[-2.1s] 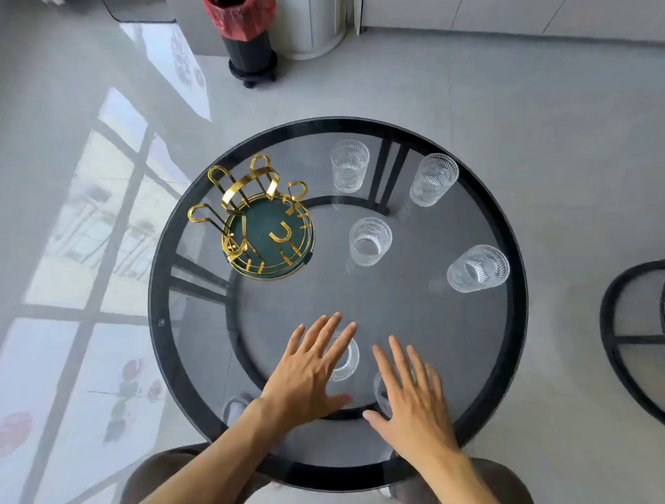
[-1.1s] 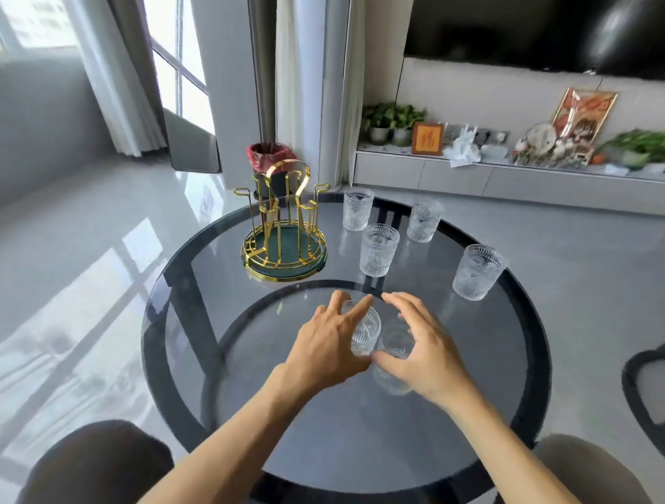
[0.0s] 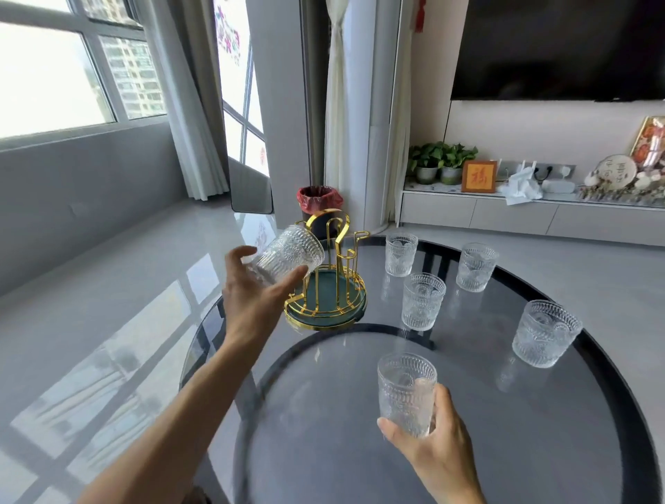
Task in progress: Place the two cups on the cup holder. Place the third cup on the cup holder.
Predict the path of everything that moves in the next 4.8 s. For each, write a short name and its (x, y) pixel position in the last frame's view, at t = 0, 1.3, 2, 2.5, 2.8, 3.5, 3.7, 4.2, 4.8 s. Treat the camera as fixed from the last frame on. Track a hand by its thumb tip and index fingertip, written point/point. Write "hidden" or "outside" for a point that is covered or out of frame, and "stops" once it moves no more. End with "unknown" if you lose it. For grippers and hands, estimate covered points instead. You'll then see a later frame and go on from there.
clear ribbed glass cup: (286, 257) (302, 284) stops
clear ribbed glass cup: (406, 395) (429, 354) (378, 234) (346, 279) (347, 281) (351, 277) stops
clear ribbed glass cup: (422, 301) (422, 301) (422, 301) (422, 301) (422, 301) (422, 301) (422, 301) (457, 300) (427, 233)
left hand: (307, 267)/(261, 248) (317, 238)/(307, 210) (304, 244)/(323, 209) (304, 243)/(322, 207) (308, 245)/(321, 209) (447, 313)/(431, 265) (443, 309)/(414, 265) (475, 307)/(442, 257) (341, 217)/(330, 212)
right hand: (379, 427)/(413, 390) (407, 387)/(435, 334) (363, 230)/(402, 213) (330, 276)/(343, 254) (334, 278)/(342, 256) (440, 378)/(446, 357) (442, 377)/(448, 355) (484, 308)/(457, 305) (432, 214)/(435, 217)

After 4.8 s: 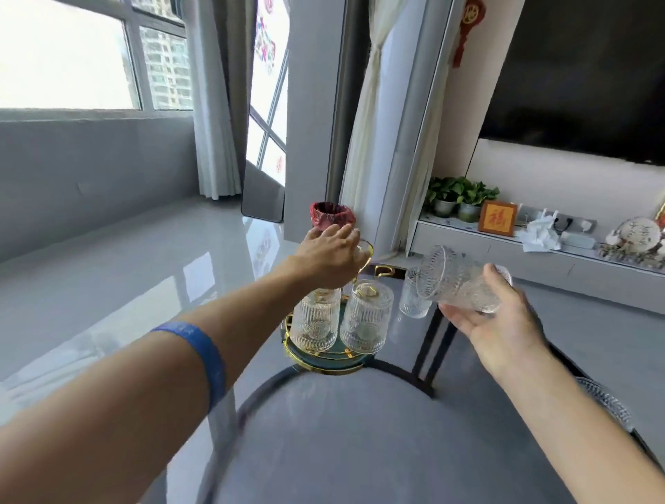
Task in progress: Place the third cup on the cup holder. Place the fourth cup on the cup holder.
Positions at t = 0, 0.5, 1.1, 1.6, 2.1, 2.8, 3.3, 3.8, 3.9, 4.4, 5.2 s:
clear ribbed glass cup: (463, 281) (395, 268) (384, 283) stops
clear ribbed glass cup: (605, 403) (605, 403) (605, 403) (605, 403) (580, 413) (483, 400) (396, 315) (394, 203) (381, 208) (355, 256) (354, 259)
left hand: (368, 248)/(354, 239) (361, 253)/(358, 234) (367, 250)/(353, 225) (502, 397)/(479, 342) (482, 464)/(470, 393) (520, 433)/(488, 339) (405, 289)/(389, 246) (352, 256)/(343, 225) (350, 264)/(347, 227) (349, 268)/(350, 232) (378, 271)/(366, 228)
right hand: (477, 262)/(477, 265) (380, 260)/(395, 235) (385, 279)/(387, 268) (598, 431)/(619, 415) (556, 431)/(604, 418) (459, 438)/(490, 392) (409, 326)/(403, 301) (382, 201)/(414, 184) (371, 203)/(397, 185) (352, 238)/(353, 229) (424, 261)/(420, 276)

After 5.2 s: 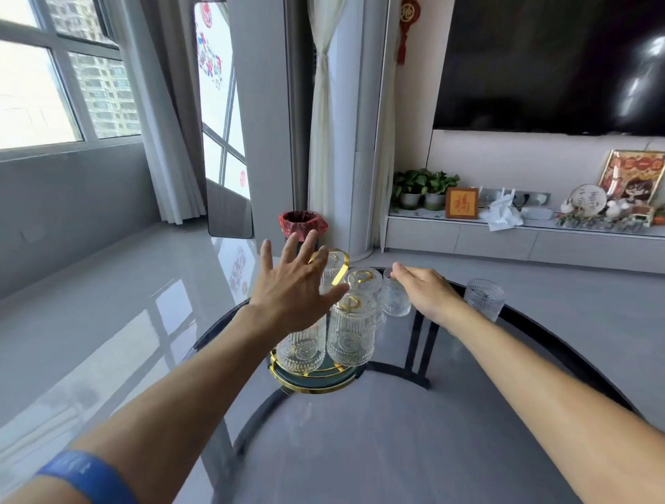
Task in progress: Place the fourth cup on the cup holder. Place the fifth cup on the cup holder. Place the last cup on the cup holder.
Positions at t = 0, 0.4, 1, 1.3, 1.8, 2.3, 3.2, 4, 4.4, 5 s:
clear ribbed glass cup: (483, 300) (483, 300) (483, 300) (480, 304) (481, 375) (357, 331) (257, 272) (273, 308) stops
left hand: (355, 282)/(336, 239) (474, 383)/(451, 329) (457, 390)/(432, 352) (456, 390)/(431, 352) (434, 395)/(423, 363) (341, 367)/(346, 285) (283, 290)/(257, 256) (267, 315)/(252, 268) (422, 407)/(413, 345) (445, 410)/(428, 362)
right hand: (399, 263)/(398, 278) (481, 329)/(490, 314) (466, 325)/(516, 308) (462, 312)/(491, 306) (454, 390)/(479, 363) (336, 366)/(355, 287) (323, 262)/(316, 244) (329, 271)/(322, 242) (426, 316)/(444, 280) (399, 309)/(431, 284)

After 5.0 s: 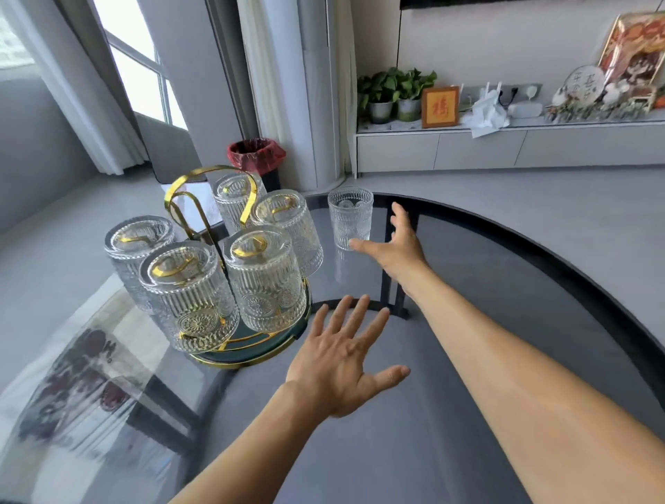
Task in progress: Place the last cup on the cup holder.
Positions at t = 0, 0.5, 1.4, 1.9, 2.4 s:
clear ribbed glass cup: (351, 218) (351, 229) (139, 221) outside outside
left hand: (404, 366)/(385, 305) (400, 363)/(383, 305) (180, 323)/(194, 248) (131, 265)/(96, 179) (119, 217)/(9, 120)
right hand: (346, 241)/(390, 203) (333, 240)/(361, 222) (157, 232)/(240, 198) (63, 182)/(142, 215) (199, 181)/(194, 163)

